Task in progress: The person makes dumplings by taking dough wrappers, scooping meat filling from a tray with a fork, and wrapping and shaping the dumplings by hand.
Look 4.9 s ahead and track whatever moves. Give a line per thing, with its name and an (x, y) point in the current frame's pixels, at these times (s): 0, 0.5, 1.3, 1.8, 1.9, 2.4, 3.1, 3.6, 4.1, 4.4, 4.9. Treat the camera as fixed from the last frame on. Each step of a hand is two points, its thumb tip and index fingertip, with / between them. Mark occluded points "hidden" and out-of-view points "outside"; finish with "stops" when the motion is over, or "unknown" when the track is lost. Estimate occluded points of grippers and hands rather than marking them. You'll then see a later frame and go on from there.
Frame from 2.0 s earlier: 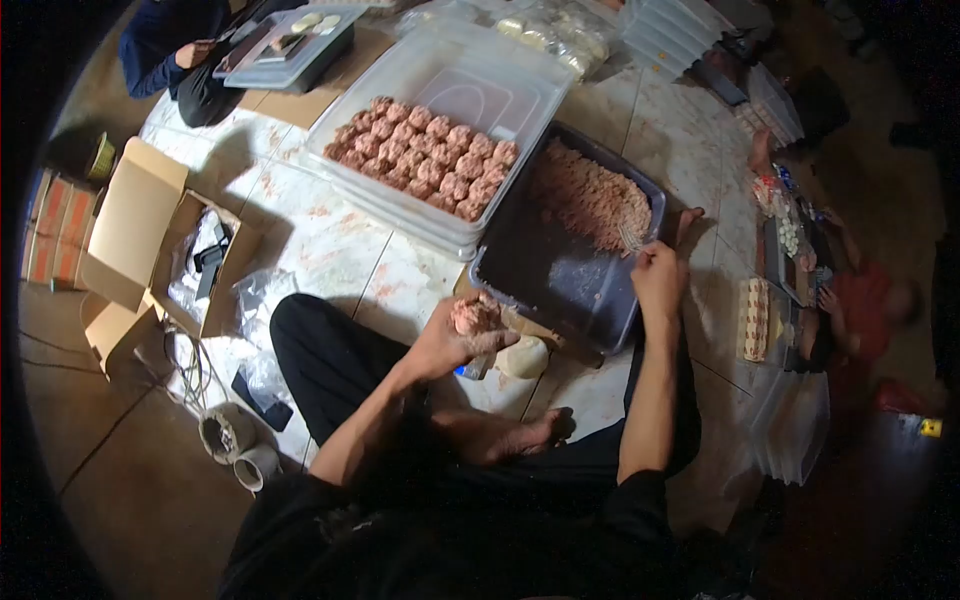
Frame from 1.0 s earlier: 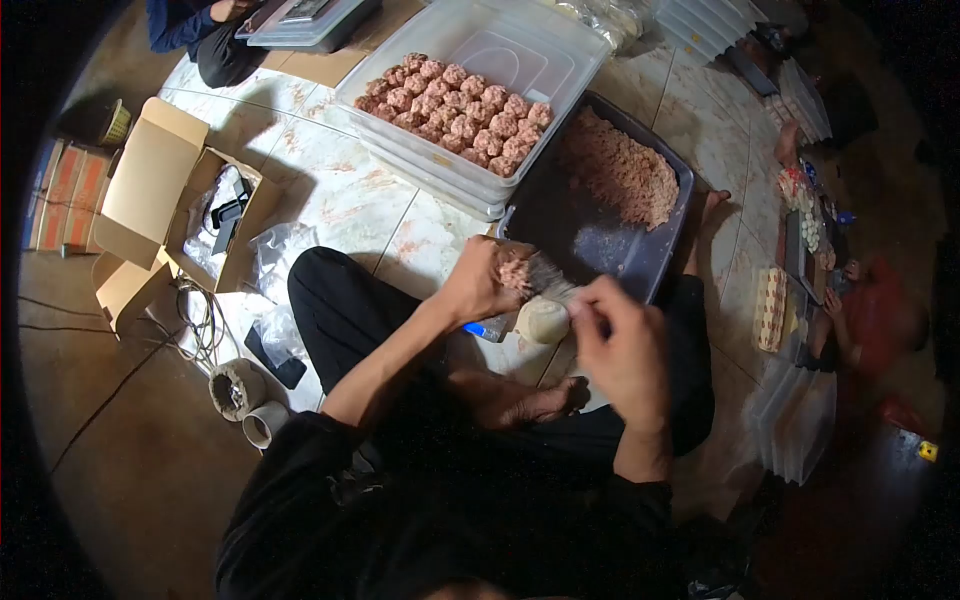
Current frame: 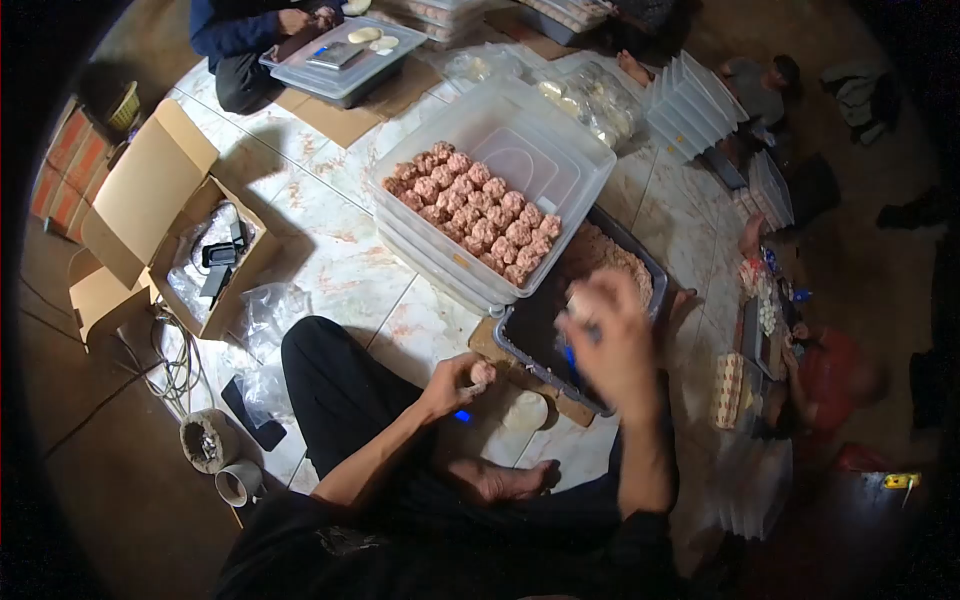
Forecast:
metal fork with blue handle: (569, 354) (569, 354) (569, 354) (569, 354) (569, 354) (569, 354) (569, 354) (574, 334) (561, 341) (567, 326) (578, 292)
open-topped meat dumpling: (482, 372) (442, 354) (481, 394) (536, 270) (554, 226) (562, 212) (568, 200) stops
open-topped meat dumpling: (581, 307) (542, 197) (561, 214) stops
round wrapper with meat filling: hidden hidden hidden hidden hidden hidden (526, 405) (498, 383) (472, 386) (477, 383) (462, 359)
left hand: (488, 392)/(487, 370) (462, 353)/(452, 344) (434, 333)/(439, 338) (432, 334)/(438, 341) (432, 333)/(439, 341) (434, 333)/(441, 341) (443, 341)/(446, 352) (508, 387)/(509, 392) (475, 375)/(482, 376) (479, 373)/(491, 372) (456, 345)/(470, 346)
right hand: (574, 318)/(580, 289) (535, 198)/(544, 198) (487, 405)/(479, 379) (494, 332)/(483, 317) (545, 239)/(554, 208) (533, 171)/(560, 195) (524, 415)/(528, 415) (579, 341)/(591, 340) (568, 325)/(569, 323) (594, 283)/(592, 286) (600, 304)/(595, 300)

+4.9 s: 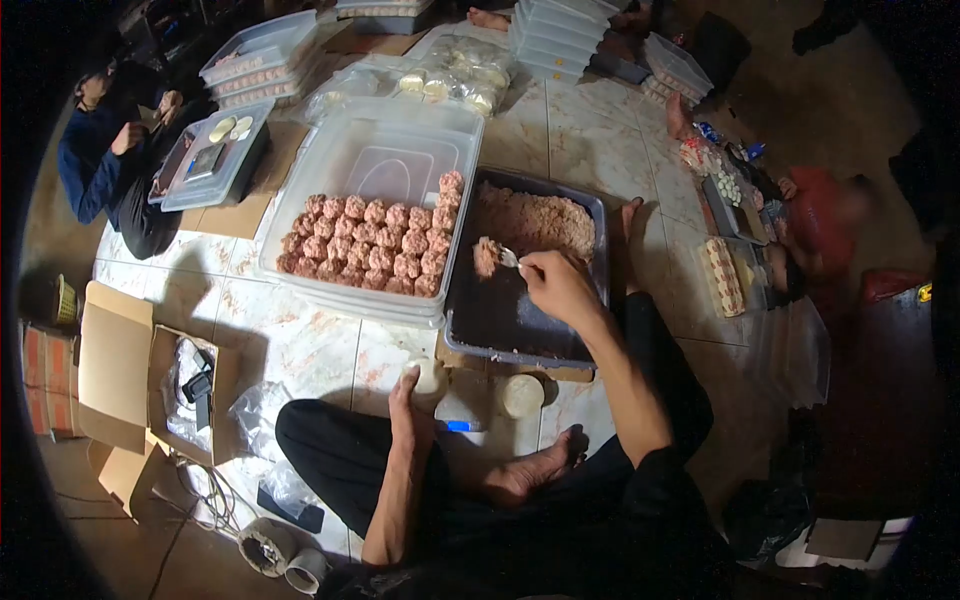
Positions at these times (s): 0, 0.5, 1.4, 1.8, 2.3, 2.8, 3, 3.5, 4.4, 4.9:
metal fork with blue handle: (513, 261) (503, 354) (504, 367) (510, 364) (580, 298) (541, 368) (534, 367) (534, 371) (517, 386) (521, 376)
round wrapper with meat filling: (426, 381) (456, 362) (452, 367) (474, 382) (456, 359) (467, 375) (460, 366) (476, 376) (483, 381) (474, 390)
left hand: (413, 372)/(430, 365) (447, 352)/(456, 344) (406, 341)/(463, 338) (442, 354)/(494, 364) (477, 359)/(472, 349) (494, 384)/(478, 362) (509, 377)/(467, 349) (517, 395)/(490, 373) (498, 398)/(487, 369) (509, 390)/(482, 365)
right hand: (528, 268)/(523, 266) (549, 396)/(536, 379) (523, 382)/(518, 375) (501, 376)/(510, 368) (578, 338)/(572, 326) (550, 389)/(541, 378) (564, 389)/(553, 378) (557, 393)/(547, 389) (535, 413)/(536, 407) (530, 405)/(531, 403)

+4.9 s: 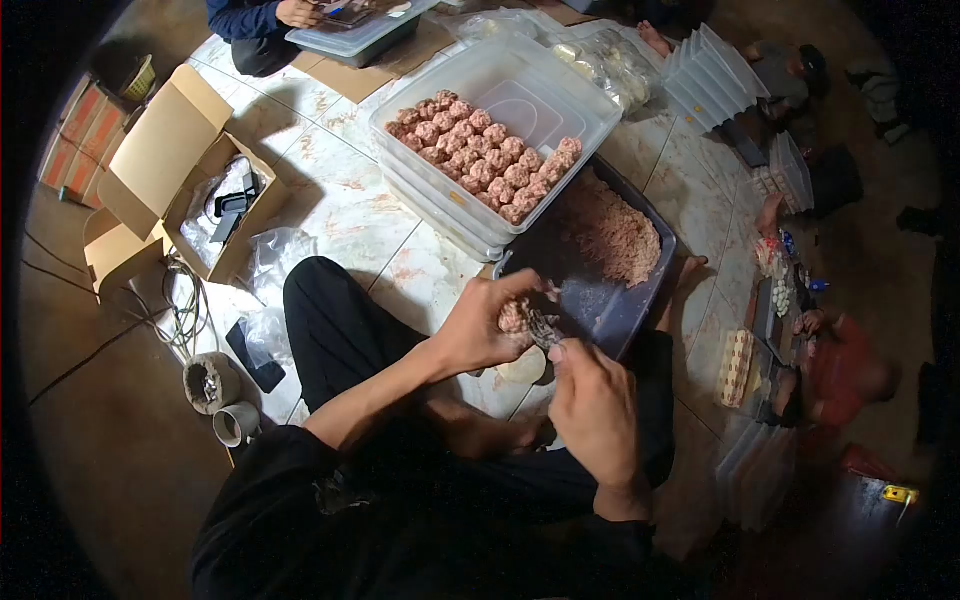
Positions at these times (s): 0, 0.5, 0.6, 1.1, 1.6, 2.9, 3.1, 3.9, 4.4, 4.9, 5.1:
metal fork with blue handle: (549, 336) (568, 334) (546, 339) (530, 351) (522, 357) (598, 365) (585, 356) hidden hidden (548, 325) (552, 326)
round wrapper with meat filling: (516, 318) (511, 318) (513, 323) (448, 312) (466, 302) (474, 314) hidden hidden hidden hidden hidden
round wrapper with meat filling: hidden hidden hidden hidden (530, 356) (582, 368) (573, 351) (461, 331) (472, 327) (528, 288) (497, 289)
left hand: (548, 334)/(535, 301) (546, 337)/(533, 304) (533, 330)/(524, 306) (485, 321)/(457, 317) (512, 319)/(491, 313) (482, 352)/(491, 312) (470, 294)/(497, 312) (460, 304)/(477, 309) (464, 302)/(486, 306) (552, 289)/(550, 283) (514, 279)/(517, 282)
right hand: (564, 353)/(562, 353) (591, 351)/(588, 348) (569, 357)/(572, 360) (549, 355)/(556, 358) (519, 369)/(528, 372) (594, 373)/(602, 374) (574, 354)/(578, 352) (568, 222)/(569, 226) (575, 215)/(577, 214) (551, 320)/(552, 320) (563, 336)/(561, 338)

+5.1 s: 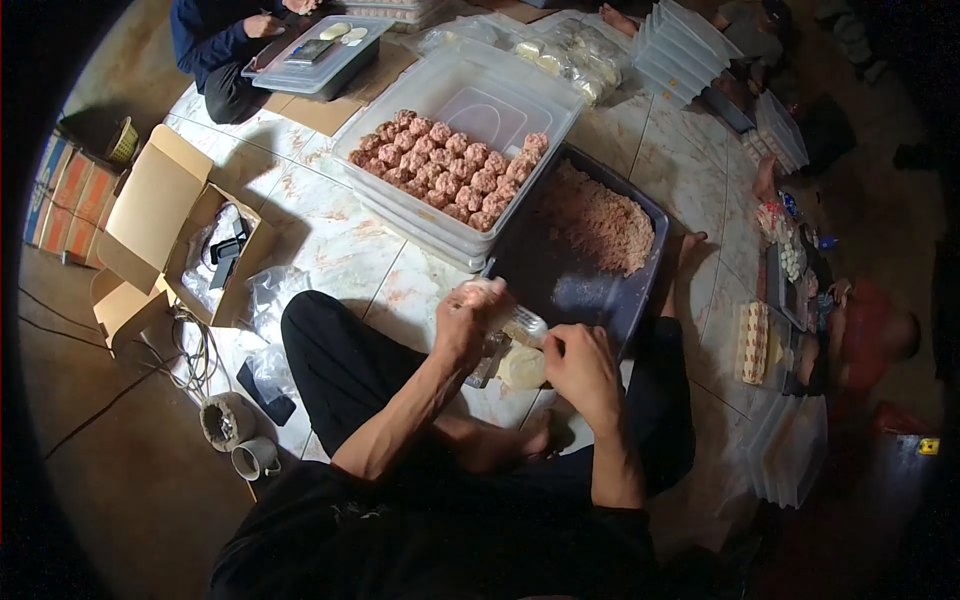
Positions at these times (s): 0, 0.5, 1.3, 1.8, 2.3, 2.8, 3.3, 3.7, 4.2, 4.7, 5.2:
metal fork with blue handle: (537, 328) (531, 330) (520, 333) (500, 333) (528, 341) (573, 328) (549, 361) (543, 355) (539, 341) (547, 347) (512, 358)
round wrapper with meat filling: (478, 298) (451, 306) (465, 301) (481, 322) (488, 330) (502, 344) (512, 340) (487, 298) (498, 339) (492, 317) (498, 336)
left hand: (493, 286)/(498, 288) (430, 277)/(466, 282) (419, 272)/(478, 277) (441, 268)/(492, 308) (479, 283)/(511, 326) (479, 312)/(501, 322) (525, 355)/(519, 328) (533, 342)/(502, 288) (505, 351)/(511, 315) (520, 351)/(500, 322) (505, 350)/(497, 329)
right hand: (549, 338)/(549, 340) (563, 230)/(565, 221) (532, 346)/(538, 344) (508, 339)/(517, 335) (540, 345)/(546, 338) (533, 329)/(541, 340) (537, 358)/(535, 350) (558, 360)/(559, 347) (555, 358)/(558, 347) (556, 361)/(558, 350) (537, 370)/(542, 366)

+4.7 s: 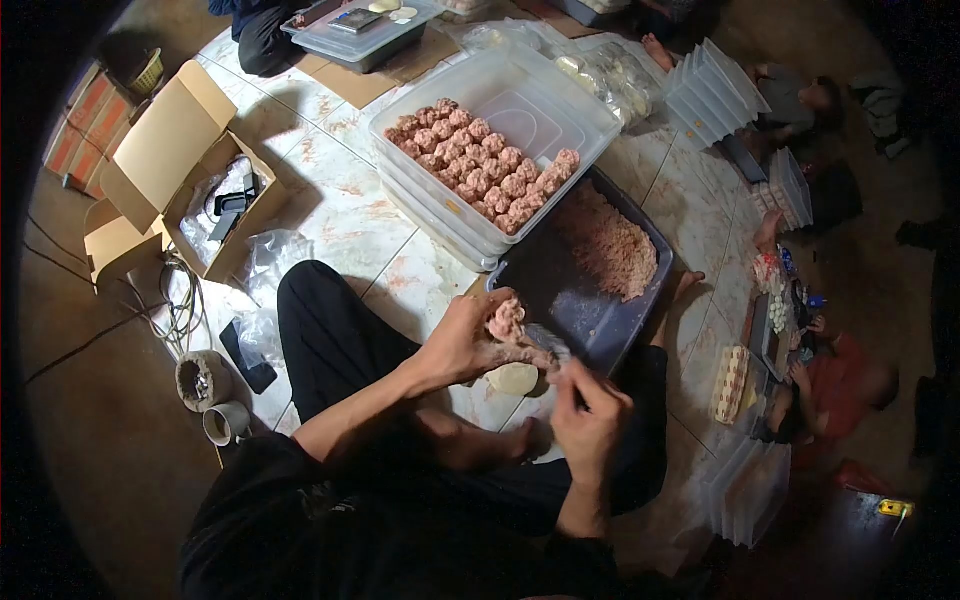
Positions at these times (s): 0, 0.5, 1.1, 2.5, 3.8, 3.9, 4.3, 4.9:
metal fork with blue handle: (555, 357) (525, 362) (534, 360) (568, 299) (574, 319) stops
round wrapper with meat filling: (507, 319) (509, 338) (510, 334) (454, 336) (464, 321) (462, 319) (470, 351) (508, 252)
left hand: (531, 357)/(516, 326) (515, 354)/(511, 332) (503, 351)/(503, 332) (490, 334)/(456, 333) (475, 359)/(480, 321) (482, 351)/(479, 315) (446, 289)/(444, 298) (422, 277)/(426, 290)
right hand: (564, 371)/(568, 362) (552, 378)/(556, 374) (539, 369)/(545, 371) (563, 299)/(570, 288) (522, 126)/(543, 153) (522, 127)/(543, 155) (543, 199)/(546, 177) (452, 371)/(458, 336)

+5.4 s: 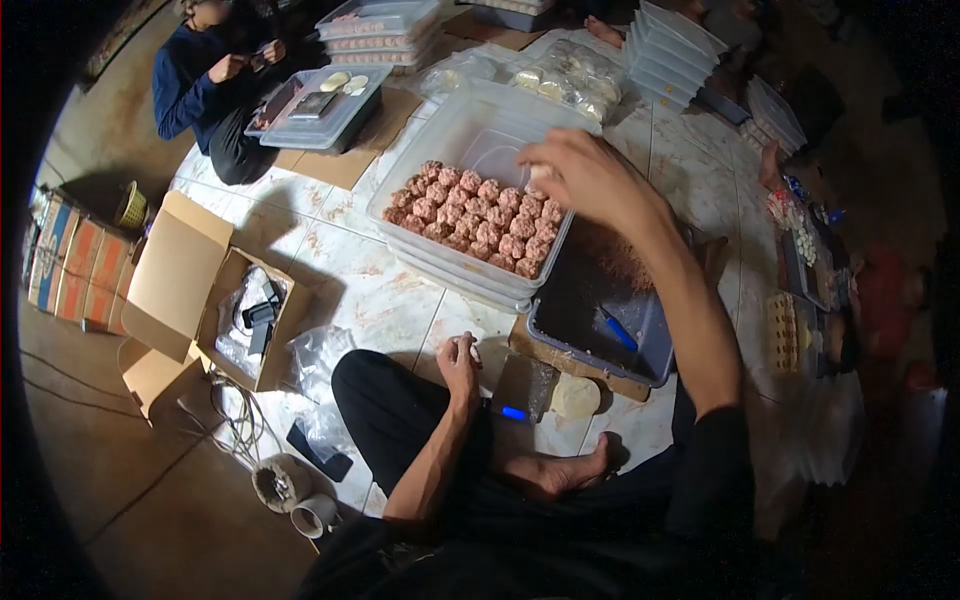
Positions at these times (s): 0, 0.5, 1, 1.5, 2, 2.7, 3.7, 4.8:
metal fork with blue handle: (617, 328) (617, 328) (602, 313) (627, 278) (633, 298) (643, 335) (656, 393) (685, 352)
round dough wrapper: hidden hidden hidden hidden (589, 390) (555, 353) (628, 359) (570, 365)
left hand: (463, 332)/(473, 344) (469, 333)/(478, 346) (583, 404)/(581, 388) (571, 408)/(574, 404) (571, 404)/(587, 394) (530, 338)/(552, 331) (580, 417)/(576, 379) (575, 343)/(586, 354)
right hand: (537, 179)/(529, 157) (506, 167)/(528, 170) (605, 327)/(609, 314) (626, 297)/(622, 294) (633, 281)/(630, 280) (656, 349)/(650, 336) (665, 411)/(661, 394) (707, 376)/(700, 354)

